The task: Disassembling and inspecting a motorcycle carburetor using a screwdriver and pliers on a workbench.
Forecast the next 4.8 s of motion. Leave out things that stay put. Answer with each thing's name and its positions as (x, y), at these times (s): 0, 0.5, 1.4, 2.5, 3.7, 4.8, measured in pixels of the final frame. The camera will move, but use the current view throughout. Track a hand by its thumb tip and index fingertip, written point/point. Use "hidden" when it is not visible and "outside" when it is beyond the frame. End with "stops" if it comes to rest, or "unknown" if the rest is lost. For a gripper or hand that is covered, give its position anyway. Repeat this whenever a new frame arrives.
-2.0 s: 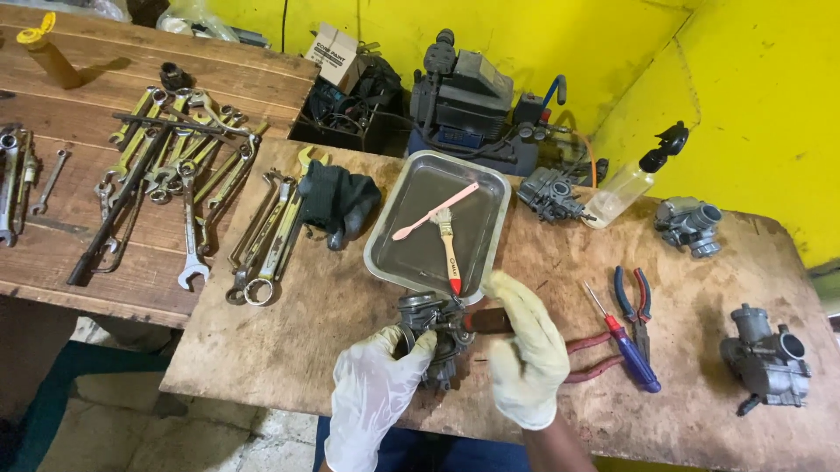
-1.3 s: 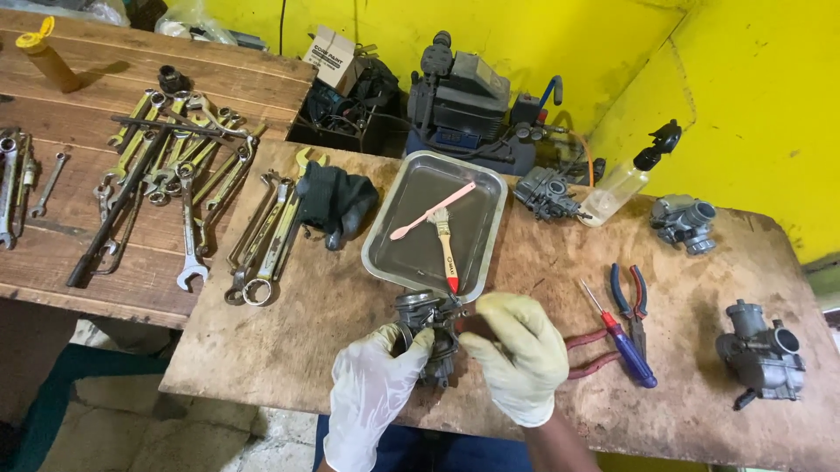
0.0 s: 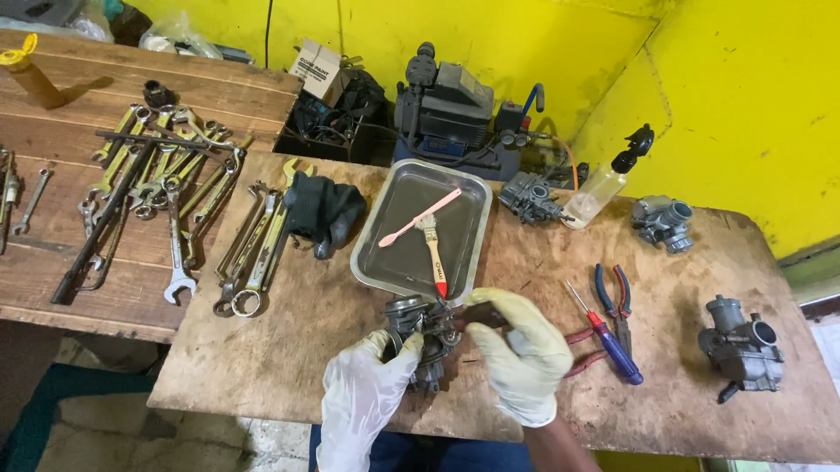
dark red-handled screwdriver: (470, 315) (477, 248) hidden hidden hidden hidden
red-tipped wooden paintbrush: (434, 256) (434, 256) (434, 256) (439, 266) (430, 240) (432, 228)
left hand: (416, 338)/(406, 356) (417, 339)/(400, 365) (412, 355)/(405, 348) (411, 363)/(404, 350) (411, 368)/(401, 347) (413, 370)/(402, 348)
right hand: (471, 322)/(485, 298) (467, 245)/(457, 237) (435, 223)/(429, 214) (442, 233)/(440, 241) (445, 234)/(444, 235) (407, 272)/(378, 269)

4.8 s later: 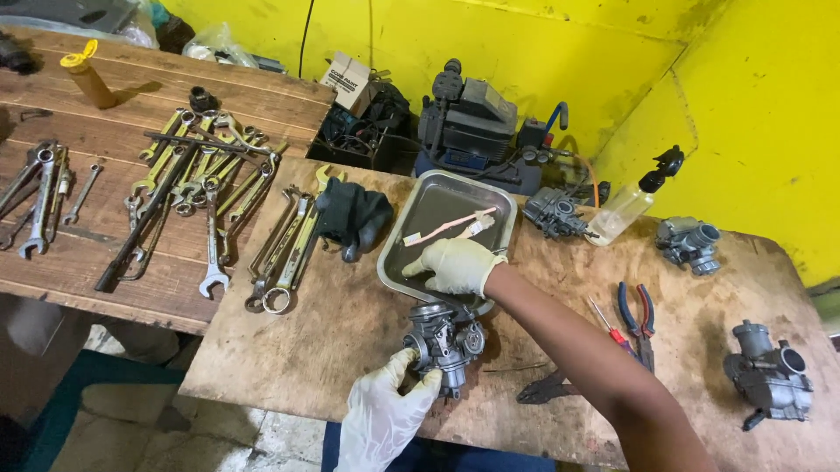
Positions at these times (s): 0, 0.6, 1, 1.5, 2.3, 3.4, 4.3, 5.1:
dark red-handled screwdriver: hidden hidden hidden hidden hidden hidden (509, 358) (489, 353)
left hand: (435, 376)/(424, 353) (436, 379)/(424, 351) (437, 373)/(427, 349) (439, 374)/(428, 349) (439, 373)/(431, 354) (448, 360)/(437, 350) stops
right hand: (432, 280)/(403, 275) (449, 279)/(445, 275) (464, 356)/(451, 349) (459, 352)/(447, 349) (455, 356)/(450, 347) (458, 361)/(451, 341) (535, 355)/(507, 355) (499, 368)/(501, 335)

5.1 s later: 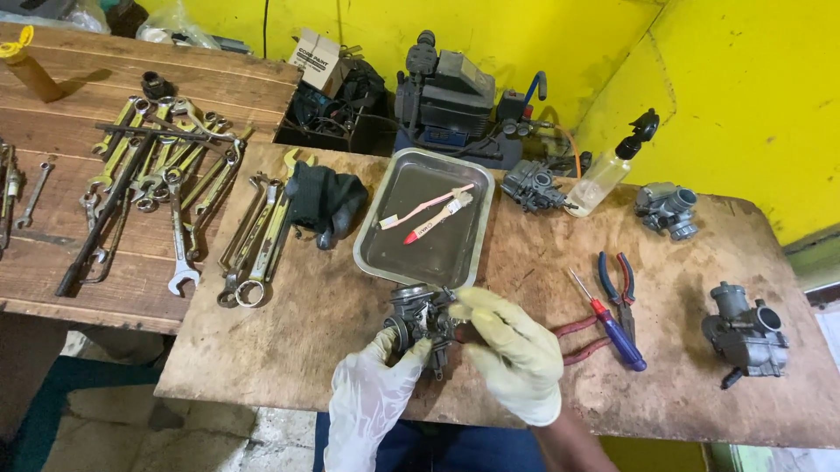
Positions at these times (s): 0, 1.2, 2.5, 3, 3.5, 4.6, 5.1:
right hand: (477, 349)/(477, 315) (477, 353)/(485, 325) (484, 347)/(493, 322) (470, 356)/(484, 331) (472, 356)/(484, 330) (480, 347)/(489, 316) (487, 355)/(485, 316)

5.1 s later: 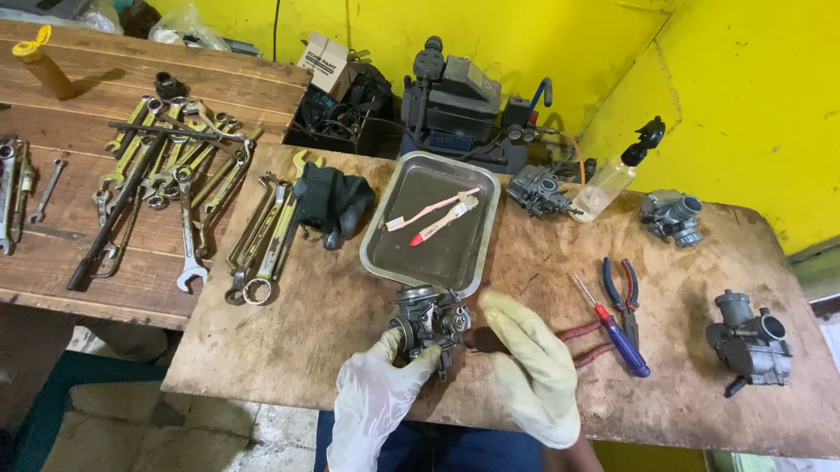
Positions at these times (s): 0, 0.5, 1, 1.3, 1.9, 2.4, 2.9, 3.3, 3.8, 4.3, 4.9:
right hand: (493, 354)/(491, 315) (494, 350)/(499, 312) (489, 345)/(499, 310) (496, 348)/(501, 313) (497, 358)/(497, 318) (494, 343)/(502, 311) (487, 364)/(478, 333) (489, 342)/(465, 325) (487, 326)/(469, 319) (493, 358)/(457, 329) (480, 338)/(491, 345)

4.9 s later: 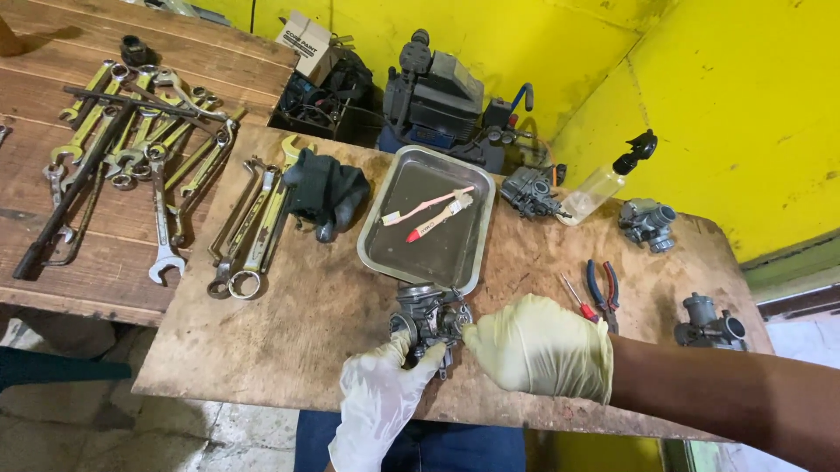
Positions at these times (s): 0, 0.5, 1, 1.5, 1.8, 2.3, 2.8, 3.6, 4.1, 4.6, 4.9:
gray metal carburetor: (430, 326) (424, 331) (428, 330) (429, 328) (430, 327) (428, 328) (429, 324) (436, 333) (442, 329) (448, 330) (440, 325)
dark red-handled screwdriver: hidden hidden hidden hidden hidden hidden hidden (551, 326) (509, 306) stops
left hand: (443, 354)/(420, 347) (430, 357)/(413, 341) (440, 350)/(418, 337) (441, 346)/(422, 341) (442, 346)/(421, 341) (442, 347)/(418, 342) (443, 347)/(414, 342) (444, 346)/(426, 347) (451, 343)/(436, 343) (455, 343)/(440, 335) (446, 351)/(431, 333)
right hand: (486, 336)/(496, 344) (489, 334)/(489, 346) (492, 329)/(480, 309) (495, 347)/(475, 303) (500, 363)/(472, 300) (473, 332)/(473, 328) (512, 337)/(481, 318) (545, 329)/(540, 309) (513, 317)/(519, 294) (514, 321)/(521, 298) (520, 326)/(520, 300)

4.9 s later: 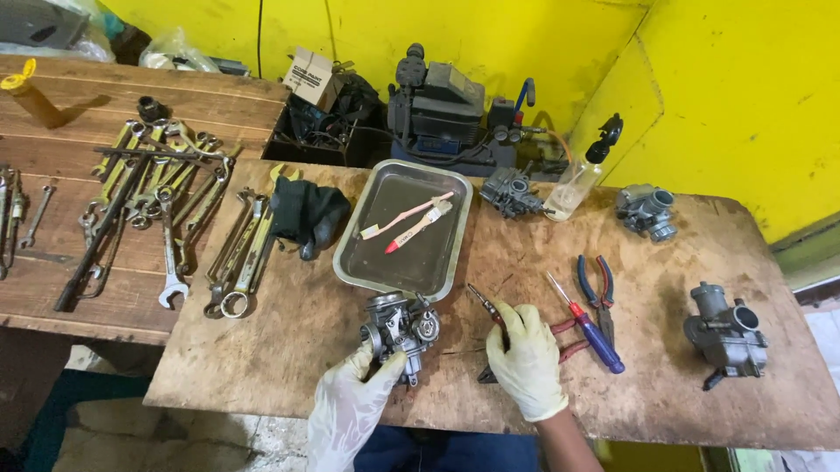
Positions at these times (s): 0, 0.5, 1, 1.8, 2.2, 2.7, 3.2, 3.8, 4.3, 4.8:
dark red-handled screwdriver: (491, 309) (453, 344) (442, 347) (435, 346) hidden hidden hidden hidden hidden hidden
left hand: (402, 359)/(396, 342) (401, 364)/(395, 349) (398, 363)/(380, 344) (411, 358)/(382, 316) (415, 349)/(385, 322) (411, 337)/(403, 325) (417, 347)/(379, 323) (416, 345)/(388, 330) (416, 347)/(392, 336) (416, 349)/(383, 327)
right hand: (499, 331)/(497, 305) (454, 346)/(446, 327) (447, 348)/(435, 330) (445, 342)/(424, 335) (433, 321)/(424, 324) (440, 317)/(450, 327) (459, 341)/(442, 326) (438, 325)/(441, 330) (441, 337)/(446, 339) (440, 336)/(434, 329)

